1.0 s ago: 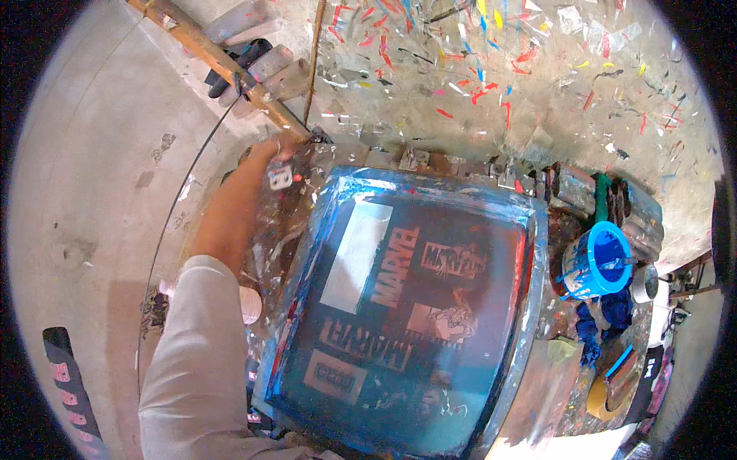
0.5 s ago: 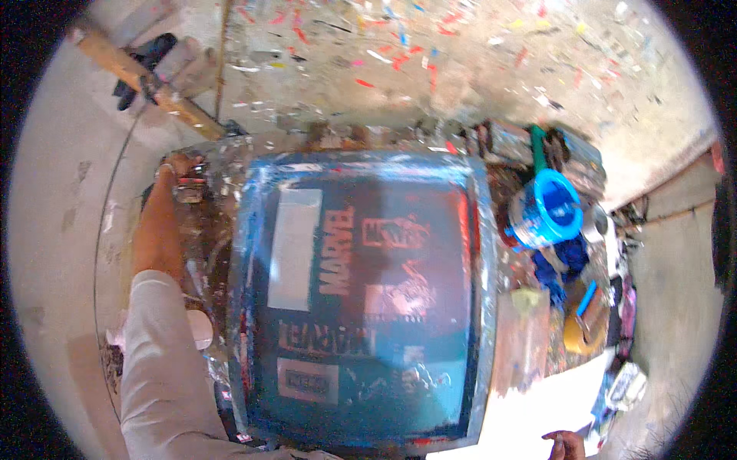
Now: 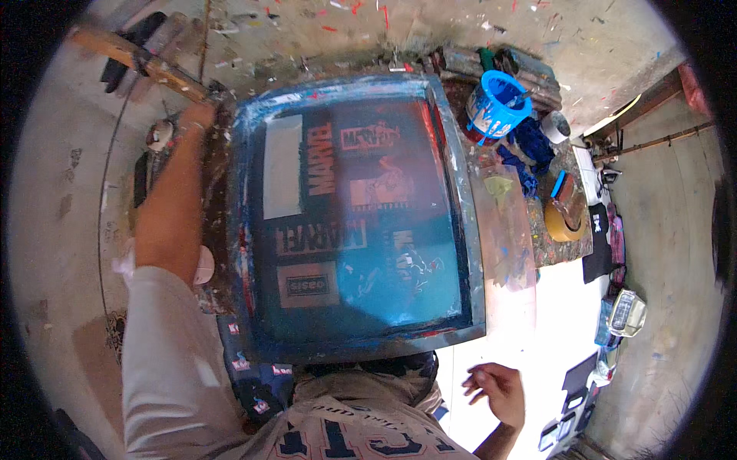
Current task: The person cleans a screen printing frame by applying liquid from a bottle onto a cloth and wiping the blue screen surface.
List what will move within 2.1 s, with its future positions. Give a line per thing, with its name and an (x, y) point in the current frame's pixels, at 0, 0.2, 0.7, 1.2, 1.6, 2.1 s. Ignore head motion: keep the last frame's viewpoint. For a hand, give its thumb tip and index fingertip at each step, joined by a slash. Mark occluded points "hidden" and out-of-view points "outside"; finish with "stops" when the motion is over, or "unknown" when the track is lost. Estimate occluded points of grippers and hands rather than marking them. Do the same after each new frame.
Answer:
blue screen printing frame: (351, 216) (351, 216) (361, 211) (341, 217) (424, 193) (554, 209)
left hand: (208, 105)/(199, 113) (230, 109)/(220, 124) (262, 129)/(252, 134) (206, 107)/(195, 115) (222, 22)/(222, 24) unknown
right hand: (477, 374)/(469, 374) (454, 353)/(446, 346) (451, 331)/(440, 332) (428, 354)/(416, 349) (447, 392)/(453, 369) (450, 372)/(455, 352)

